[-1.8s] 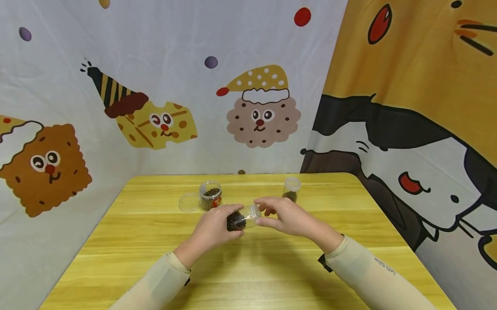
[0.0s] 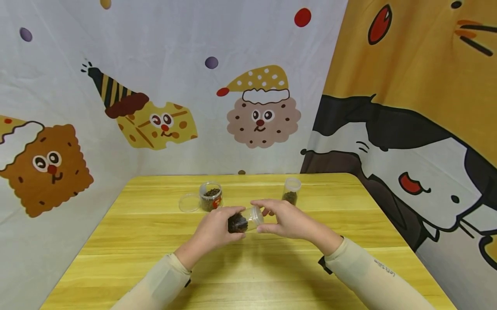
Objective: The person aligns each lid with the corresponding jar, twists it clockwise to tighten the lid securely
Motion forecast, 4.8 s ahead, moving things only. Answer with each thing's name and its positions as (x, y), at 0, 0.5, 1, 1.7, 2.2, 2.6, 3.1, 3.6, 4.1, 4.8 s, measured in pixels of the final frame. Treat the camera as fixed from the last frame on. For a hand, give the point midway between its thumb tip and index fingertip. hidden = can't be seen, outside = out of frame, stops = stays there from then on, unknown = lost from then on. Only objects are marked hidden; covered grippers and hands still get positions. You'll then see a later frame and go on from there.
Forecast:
narrow clear jar of dark grains: (242, 221) (242, 222) (243, 223) (242, 223) (242, 220) (241, 217) (236, 217) (239, 215) (248, 206) (257, 198)
small translucent lid: (258, 216) (257, 216) (257, 218) (256, 217) (254, 212) (253, 208) (238, 207) (241, 204) (248, 194) (258, 186)
left hand: (246, 223) (245, 224) (246, 225) (246, 224) (245, 223) (245, 219) (243, 216) (247, 215) (254, 203) (262, 194)
right hand: (254, 218) (254, 219) (254, 220) (252, 218) (251, 212) (254, 210) (256, 216) (258, 218) (273, 221) (281, 216)

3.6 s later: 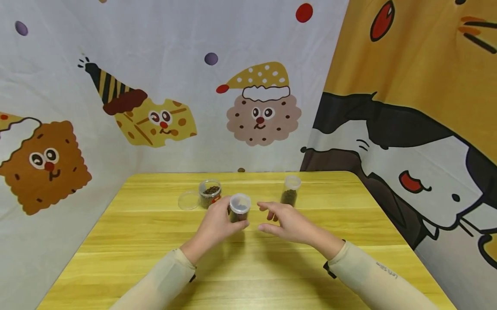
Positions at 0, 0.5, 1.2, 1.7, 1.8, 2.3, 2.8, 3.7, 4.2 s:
narrow clear jar of dark grains: (238, 214) (247, 204) (257, 196) stops
small translucent lid: (241, 202) (248, 192) (258, 184) stops
left hand: (247, 213) (254, 202) (262, 192) (264, 190) (264, 190) (263, 190) (263, 190) (262, 194) (259, 202)
right hand: (258, 217) (273, 219) (281, 214) stops

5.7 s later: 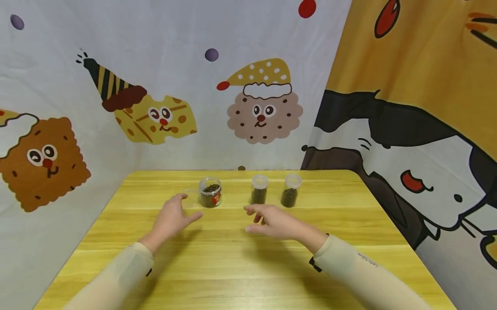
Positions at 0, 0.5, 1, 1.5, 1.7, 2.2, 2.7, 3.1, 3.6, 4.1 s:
wide clear jar with red label: (210, 193) (210, 193) (210, 191) (210, 190) (210, 190) (221, 198) (264, 207) stops
wide clear lid: (189, 199) (189, 199) (192, 196) (193, 196) (193, 195) (195, 195) (217, 202) (236, 202) (249, 200) (252, 202)
left hand: (194, 205) (193, 195) (199, 196) (198, 195) (196, 196) (201, 193) (226, 201) (249, 201) (257, 199) (258, 199)
right hand: (245, 219) (218, 196) (214, 188) (212, 188) (211, 190) (220, 197) (259, 209) (261, 208) (258, 205) (257, 205)

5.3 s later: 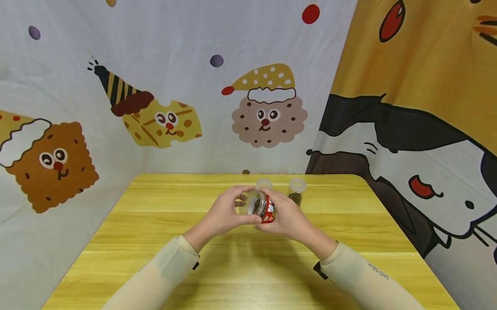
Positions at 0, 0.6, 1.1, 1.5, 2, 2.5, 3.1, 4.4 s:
wide clear lid: (254, 205) (254, 206) (254, 202) (253, 202) (254, 206) (250, 215) (252, 204) (252, 213)
left hand: (260, 204) (263, 203) (260, 200) (260, 200) (260, 206) (262, 217) (257, 199) (261, 215)

